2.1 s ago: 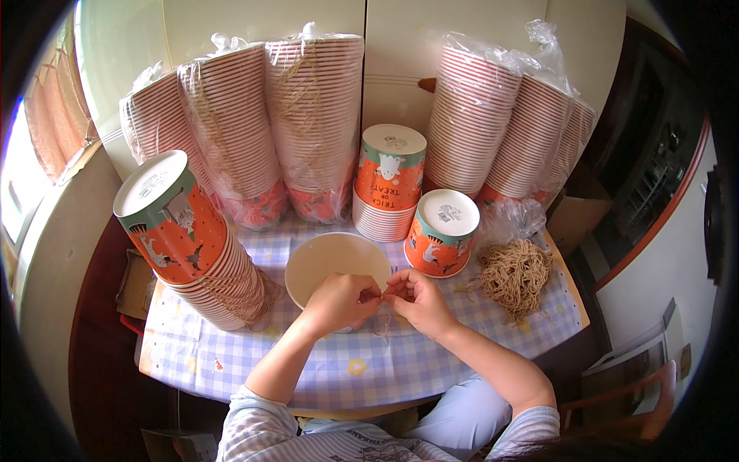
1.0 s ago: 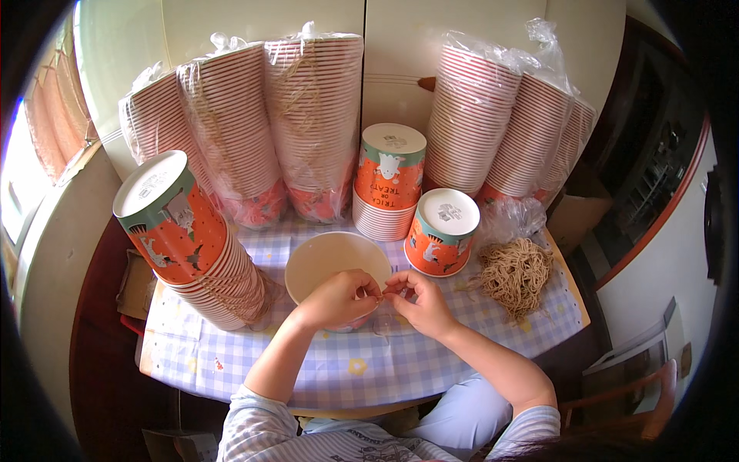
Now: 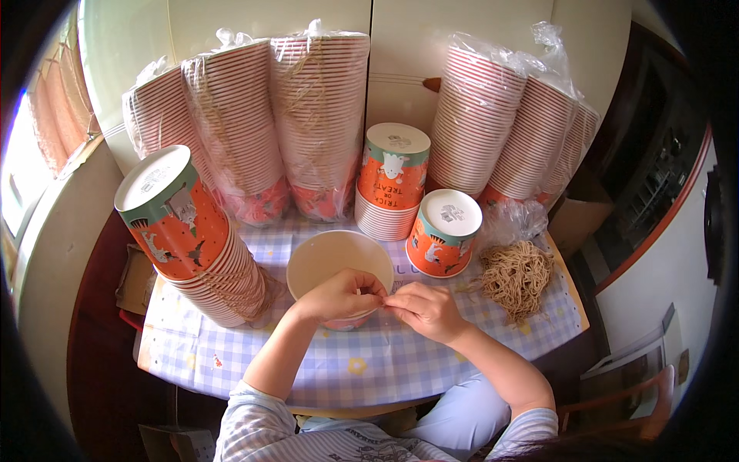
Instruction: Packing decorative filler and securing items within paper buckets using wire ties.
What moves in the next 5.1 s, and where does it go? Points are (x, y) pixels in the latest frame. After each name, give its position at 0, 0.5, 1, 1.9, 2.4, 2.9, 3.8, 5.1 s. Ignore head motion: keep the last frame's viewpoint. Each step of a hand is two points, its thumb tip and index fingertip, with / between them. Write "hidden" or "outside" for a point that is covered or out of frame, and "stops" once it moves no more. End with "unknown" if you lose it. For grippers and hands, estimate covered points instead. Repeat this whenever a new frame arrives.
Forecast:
open orange paper bucket: (339, 273) (339, 273) (339, 273) (339, 273) (339, 273) (339, 273) (339, 274) (352, 248)
piece of tan twine: (386, 304) (387, 300) (388, 298) (389, 297) (388, 296) (389, 299) (390, 305) (363, 312)
left hand: (380, 301)/(382, 302) (378, 303)/(381, 301) (381, 300)/(379, 300) (379, 289)/(378, 288) (376, 283)/(374, 282) (377, 281)/(373, 280) (369, 315)/(363, 294) (362, 322)/(367, 321)
right hand: (392, 310)/(388, 301) (393, 299)/(396, 293) (393, 296)/(394, 292) (393, 295)/(389, 296) (391, 298)/(389, 298) (393, 305)/(391, 302) (395, 307)/(392, 306) (365, 341)/(371, 337)

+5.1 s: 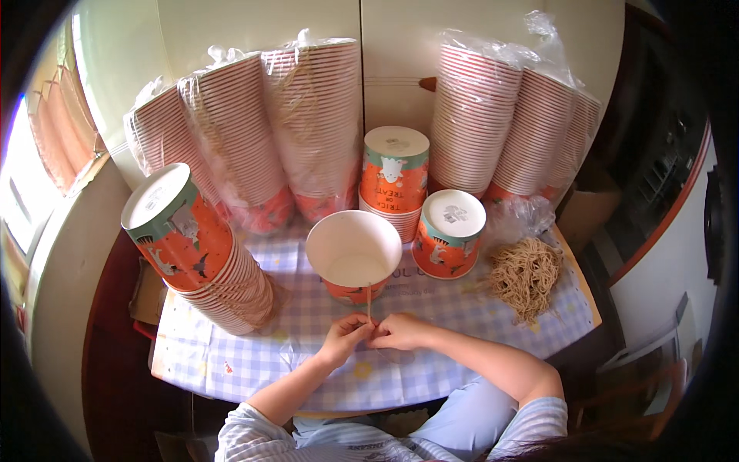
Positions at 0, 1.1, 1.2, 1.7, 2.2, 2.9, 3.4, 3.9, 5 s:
left hand: (369, 326)/(374, 325) (368, 330)/(367, 333) (369, 330)/(368, 330) (369, 329)/(370, 332) (372, 333)/(376, 334) (372, 311)/(377, 308) (369, 305)/(373, 306) (375, 322)/(376, 327) (390, 339)/(382, 345)
right hand: (372, 345)/(378, 341) (381, 324)/(382, 324) (380, 324)/(382, 324) (373, 325)/(374, 321) (372, 325)/(372, 325) (379, 322)/(376, 323) (377, 324)/(378, 328) (380, 315)/(378, 315) (372, 299)/(370, 302)

